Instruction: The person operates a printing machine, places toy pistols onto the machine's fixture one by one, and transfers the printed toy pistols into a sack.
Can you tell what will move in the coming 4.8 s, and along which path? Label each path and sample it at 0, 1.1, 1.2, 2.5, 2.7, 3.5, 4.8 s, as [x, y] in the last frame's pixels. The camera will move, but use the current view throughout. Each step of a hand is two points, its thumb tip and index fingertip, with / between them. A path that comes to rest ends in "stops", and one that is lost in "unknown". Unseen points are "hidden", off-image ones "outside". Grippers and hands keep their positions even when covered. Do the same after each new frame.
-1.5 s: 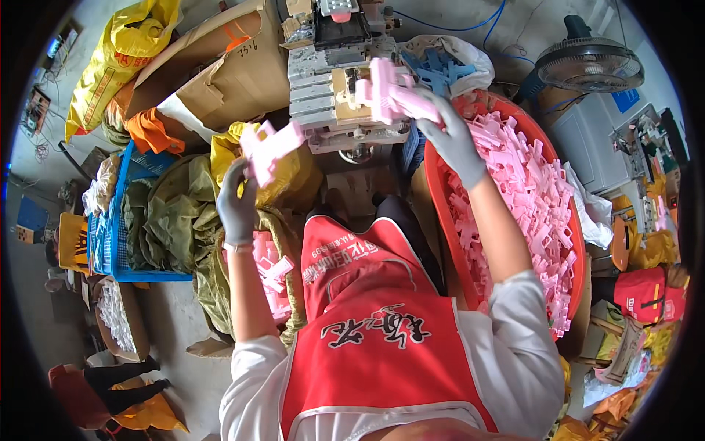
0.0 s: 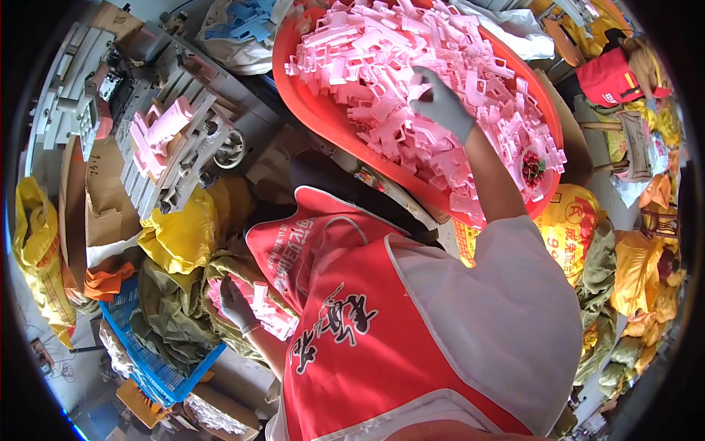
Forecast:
pink toy pistol: hidden [343, 69] [334, 64] [153, 134] [153, 134] [153, 134] [159, 232]
pink toy pistol: hidden hidden hidden hidden hidden [412, 114] [167, 113]
left hand: [229, 283]/[227, 278] [156, 159]/[141, 143] [153, 162]/[138, 147] [232, 307]/[226, 306] [239, 323]/[234, 321] [230, 292]/[228, 286] [171, 264]/[156, 260]
right hand: [414, 108]/[414, 74] [385, 93]/[375, 67] [374, 88]/[362, 62] [217, 95]/[195, 77] [359, 75]/[351, 63] [417, 115]/[419, 96] [207, 104]/[187, 87]

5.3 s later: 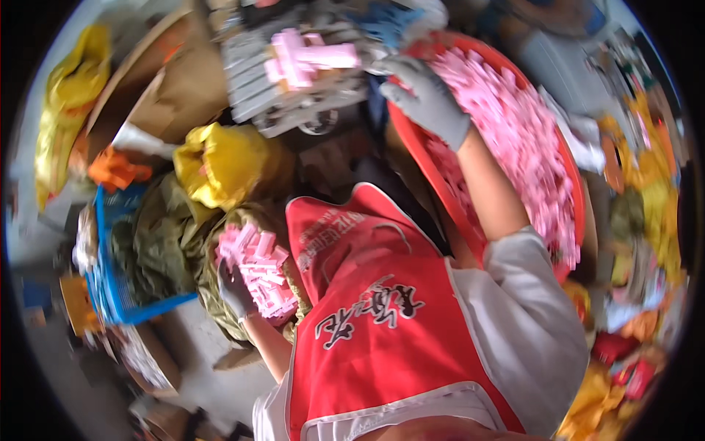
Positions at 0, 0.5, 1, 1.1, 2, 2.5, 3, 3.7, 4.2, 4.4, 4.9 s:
pink toy pistol: [303, 57] [303, 57] [303, 57] [303, 57] [303, 57] [234, 123] [235, 239] hidden hidden hidden hidden
pink toy pistol: hidden hidden [492, 162] [497, 162] [463, 141] [346, 51] [301, 60] stops
pink toy pistol: hidden hidden hidden hidden hidden hidden hidden hidden [471, 160] [474, 175] [450, 141]
left hand: [233, 268]/[224, 261] [241, 236]/[239, 229] [249, 236]/[247, 228] [249, 234]/[248, 228] [275, 85]/[262, 61] [224, 158]/[209, 144] [232, 264]/[222, 257] [250, 247]/[246, 240] [252, 244]/[249, 236] [253, 209]/[249, 200] [260, 96]/[248, 71]
right hand: [383, 93]/[377, 70] [488, 189]/[485, 175] [502, 163]/[508, 157] [503, 169]/[508, 161] [480, 165]/[480, 146] [391, 72]/[380, 51] [353, 63]/[345, 40] [461, 157]/[453, 149] [478, 173]/[481, 159] [484, 186]/[487, 171] [466, 162]/[463, 150]

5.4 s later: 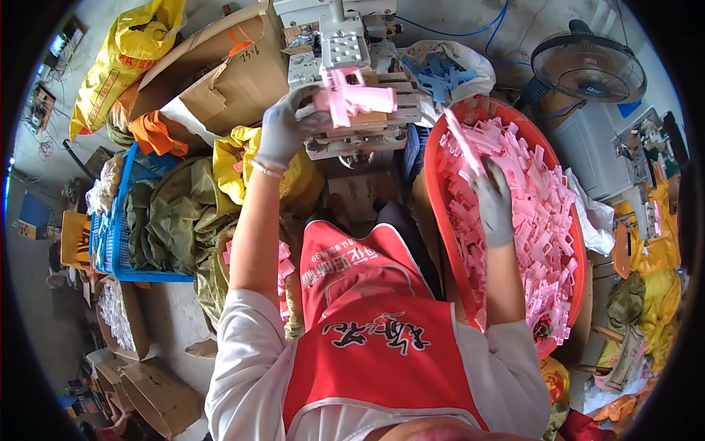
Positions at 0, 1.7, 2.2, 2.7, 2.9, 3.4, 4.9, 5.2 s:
pink toy pistol: [465, 143] [363, 97] stops
pink toy pistol: hidden hidden hidden [250, 284] [240, 270] hidden hidden hidden
olive green woven sack: [260, 276] [255, 292] [257, 293] [250, 294] [254, 291] [246, 283] [264, 282] [264, 282]
left hand: [323, 116]/[314, 91] [258, 331]/[246, 333] [220, 350]/[220, 347] [220, 342]/[221, 340] [221, 347]/[223, 344] [222, 299]/[211, 292] [257, 261]/[256, 254] [269, 212]/[269, 203]
right hand: [481, 176]/[482, 159] [289, 245]/[282, 230] [262, 264]/[259, 252] [248, 297]/[258, 287] [247, 288]/[255, 288] [259, 307]/[258, 302] [483, 253]/[488, 236] [477, 244]/[486, 230]

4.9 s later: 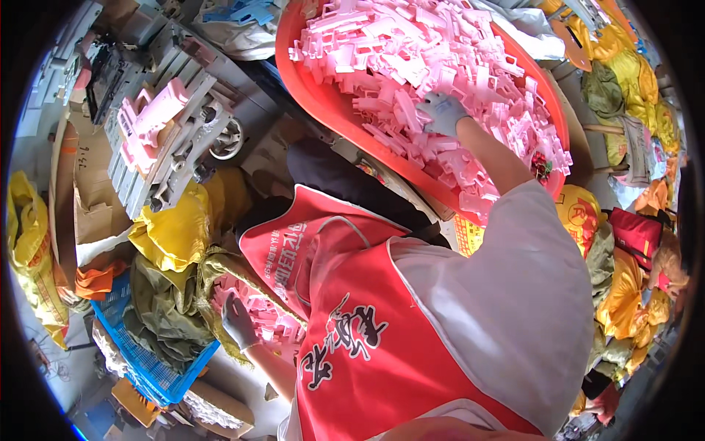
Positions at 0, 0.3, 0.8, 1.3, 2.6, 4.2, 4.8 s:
pink toy pistol: hidden [400, 108] [396, 96] [370, 81] [144, 129] [144, 129] [114, 146]
pink toy pistol: hidden hidden hidden hidden hidden [353, 182] [319, 70]
left hand: [235, 300]/[231, 294] [197, 271]/[191, 262] [139, 187]/[126, 174] [152, 150]/[132, 133] [241, 271]/[236, 263] [178, 231]/[169, 220] [130, 182]/[110, 173]
right hand: [428, 129]/[422, 109] [414, 125]/[414, 106] [409, 112]/[406, 91] [394, 102]/[386, 76] [239, 62]/[216, 48] [375, 197]/[359, 174] [343, 103]/[328, 83]

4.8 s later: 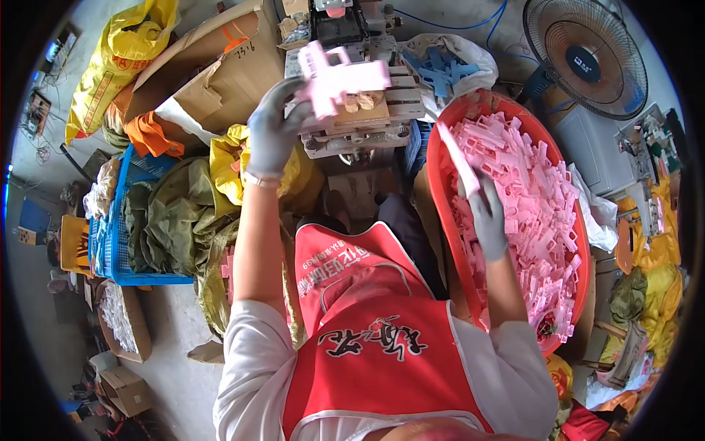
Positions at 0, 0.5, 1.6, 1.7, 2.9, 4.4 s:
pink toy pistol: [459, 160] [359, 89] [354, 100] [354, 100] [261, 194] hidden
pink toy pistol: hidden hidden hidden hidden [366, 91] [352, 101]
left hand: [307, 110]/[299, 88] [231, 265]/[227, 257] [311, 220]/[312, 210] [309, 218]/[310, 208] [240, 221]/[229, 207] [285, 234]/[284, 227]
right hand: [468, 193]/[468, 173] [393, 102]/[378, 83] [507, 251]/[503, 238] [504, 253]/[501, 242] [391, 111]/[383, 87] [490, 229]/[489, 217]

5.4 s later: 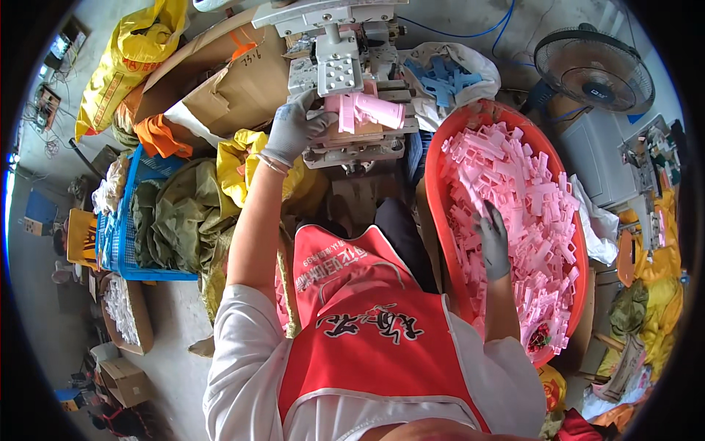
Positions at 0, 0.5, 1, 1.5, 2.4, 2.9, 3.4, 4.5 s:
pink toy pistol: [359, 109] [359, 109] [303, 133] hidden hidden hidden hidden hidden
pink toy pistol: [476, 195] [387, 92] [392, 95] [357, 105] [360, 110] [360, 110] [360, 110] hidden
pink toy pistol: hidden hidden hidden hidden hidden hidden [487, 192] [354, 108]
left hand: [332, 118]/[325, 98] [295, 160]/[274, 132] [282, 168]/[269, 151] [240, 262]/[238, 258] [292, 237]/[292, 229] [292, 205]/[293, 194] [331, 120]/[330, 97] [277, 225]/[277, 218]
right hand: [484, 218]/[486, 201] [412, 121]/[415, 95] [418, 124]/[419, 99] [390, 119]/[367, 102] [512, 223]/[508, 220] [516, 253]/[512, 240] [512, 212]/[512, 198] [404, 142]/[411, 116]

